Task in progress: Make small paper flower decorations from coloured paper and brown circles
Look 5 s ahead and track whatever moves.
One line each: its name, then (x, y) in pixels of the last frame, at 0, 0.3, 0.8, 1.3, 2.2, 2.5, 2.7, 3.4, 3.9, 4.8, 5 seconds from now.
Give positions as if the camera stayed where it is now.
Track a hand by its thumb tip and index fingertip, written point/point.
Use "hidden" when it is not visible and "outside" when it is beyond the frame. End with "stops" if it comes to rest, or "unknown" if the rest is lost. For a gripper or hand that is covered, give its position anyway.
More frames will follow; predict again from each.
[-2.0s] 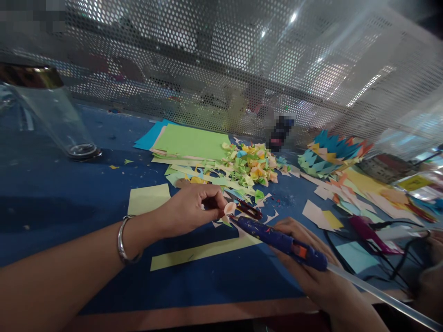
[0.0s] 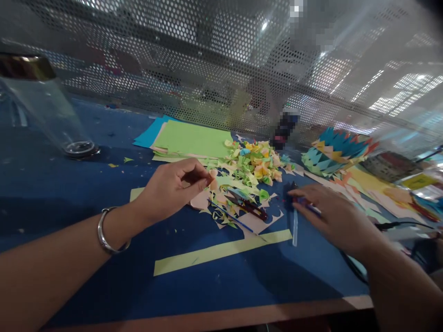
small peach paper flower: (213, 178) (211, 178) (213, 181) (213, 181) (220, 196) (221, 197) (221, 198) (221, 199) (221, 200) (220, 193) (221, 195)
left hand: (209, 181)/(209, 183) (206, 182)/(208, 181) (206, 184)/(210, 185) (208, 184)/(210, 184) (217, 201)/(217, 203) (216, 202)/(214, 204) (217, 202)/(215, 203) (216, 204)/(215, 206) (215, 204)/(214, 206) (221, 194)/(212, 196) (221, 201)/(213, 201)
right hand: (295, 207)/(287, 197) (228, 216)/(225, 215) (224, 214)/(223, 219) (225, 210)/(224, 215) (235, 205)/(233, 205) (235, 206)/(233, 205) (234, 207)/(232, 206) (230, 208)/(230, 209) (229, 209)/(227, 208) (229, 203)/(231, 196) (228, 204)/(229, 196)

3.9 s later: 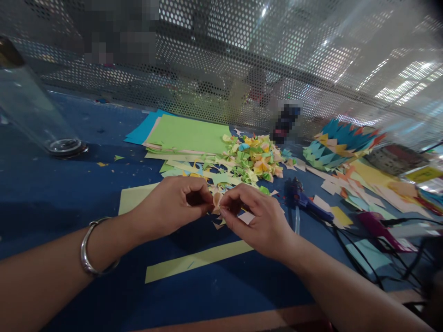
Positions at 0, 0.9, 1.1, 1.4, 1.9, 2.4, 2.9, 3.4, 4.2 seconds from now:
small peach paper flower: (217, 201) (216, 194) (217, 196) (217, 198) (217, 200) (215, 195) (222, 189) (278, 154) hidden
left hand: (211, 205)/(210, 207) (217, 195)/(207, 197) (217, 202)/(208, 203) (216, 204)/(208, 204) (212, 207)/(210, 207) (215, 195)/(204, 197) (217, 199)/(209, 202) (172, 176)/(170, 174) (196, 197)/(193, 190)
right hand: (226, 211)/(224, 210) (225, 204)/(228, 196) (224, 205)/(226, 197) (226, 206)/(225, 202) (225, 208)/(226, 207) (227, 202)/(229, 194) (233, 194)/(234, 197) (276, 147)/(278, 153) (237, 221)/(240, 224)

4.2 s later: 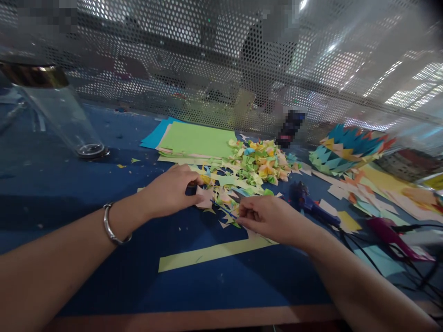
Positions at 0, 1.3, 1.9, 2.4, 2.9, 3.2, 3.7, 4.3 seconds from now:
peach paper piece: (205, 197) (184, 164) (212, 176) (212, 178) (212, 180) (210, 181) (209, 180) (212, 183)
brown circle: hidden (198, 180) (215, 185) (216, 185) (215, 189) (212, 188) (210, 182) (213, 185)
small dark scissors: hidden hidden hidden hidden hidden hidden (244, 199) (246, 190)
left hand: (204, 196)/(201, 190) (187, 153)/(185, 156) (216, 184)/(218, 166) (219, 187)/(219, 161) (219, 189)/(218, 170) (217, 185)/(213, 189) (215, 181)/(216, 186) (219, 183)/(221, 188)
right hand: (242, 219)/(245, 222) (201, 178)/(203, 183) (220, 183)/(224, 188) (221, 181)/(228, 187) (219, 184)/(225, 188) (222, 182)/(226, 187) (249, 205)/(255, 208) (254, 196)/(260, 197)

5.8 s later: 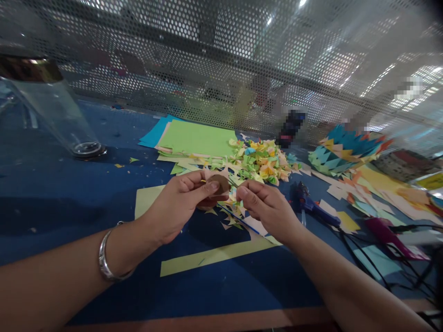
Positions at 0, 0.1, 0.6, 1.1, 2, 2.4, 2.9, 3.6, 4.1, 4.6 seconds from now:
peach paper piece: (219, 180) (220, 182) (221, 185) (221, 186) (219, 189) (218, 183) (226, 187) (216, 175) (223, 188) (226, 187)
brown circle: (219, 184) (220, 187) (223, 189) (222, 191) (220, 196) (219, 191) (226, 199) (217, 184) (224, 193) (224, 195)
left hand: (224, 183)/(226, 186) (226, 185)/(228, 189) (228, 187)/(229, 192) (226, 188)/(229, 195) (226, 196)/(227, 204) (225, 190)/(228, 197) (236, 201)/(231, 199) (221, 182)/(220, 188) (231, 194)/(230, 200) (232, 197)/(232, 202)
right hand: (239, 188)/(242, 204) (239, 189)/(244, 205) (240, 190)/(245, 209) (241, 191)/(248, 210) (239, 196)/(254, 211) (242, 195)/(256, 208) (232, 201)/(238, 201) (244, 188)/(243, 207) (244, 188)/(245, 210) (243, 191)/(246, 212)

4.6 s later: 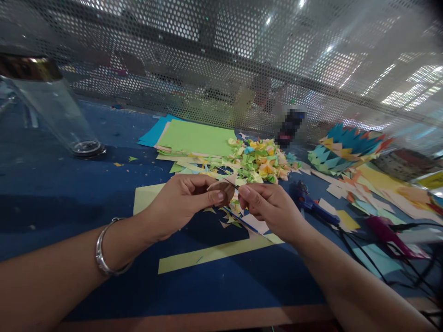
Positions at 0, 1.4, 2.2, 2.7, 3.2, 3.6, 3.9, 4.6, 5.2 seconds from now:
brown circle: (221, 193) (220, 195) (223, 195) (216, 183) (216, 184) (223, 194) (223, 195) (220, 196) (223, 192)
left hand: (229, 195)/(230, 200) (226, 198)/(223, 208) (231, 199)/(226, 201) (220, 182)/(219, 187) (221, 181)/(220, 188) (228, 193)/(226, 201) (228, 194)/(223, 204) (226, 195)/(220, 206) (231, 195)/(228, 200)
right hand: (241, 188)/(244, 210) (240, 194)/(253, 215) (229, 201)/(234, 201) (239, 188)/(236, 201) (239, 188)/(238, 206) (237, 192)/(243, 211) (238, 193)/(246, 214) (238, 195)/(247, 214) (229, 200)/(235, 201)

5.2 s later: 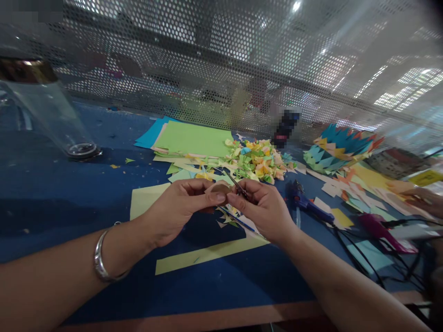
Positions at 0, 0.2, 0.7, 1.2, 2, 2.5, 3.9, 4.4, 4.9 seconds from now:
brown circle: (219, 192) (214, 188) (210, 184) (216, 194) (214, 191) (215, 192) (217, 196) stops
small dark scissors: (239, 187) (237, 187) (228, 186) (229, 188) (230, 188) (231, 189) (230, 194) stops
left hand: (226, 195)/(224, 200) (222, 187)/(221, 191) (219, 183)/(219, 187) (224, 196)/(224, 202) (224, 193)/(218, 204) (223, 196)/(217, 207) (223, 203)/(227, 210) (224, 203)/(231, 206) (223, 204)/(231, 205)
right hand: (225, 199)/(232, 201) (227, 195)/(233, 203) (234, 186)/(235, 208) (233, 189)/(237, 212) (234, 189)/(243, 212) (234, 191)/(245, 212) (234, 195)/(248, 213) stops

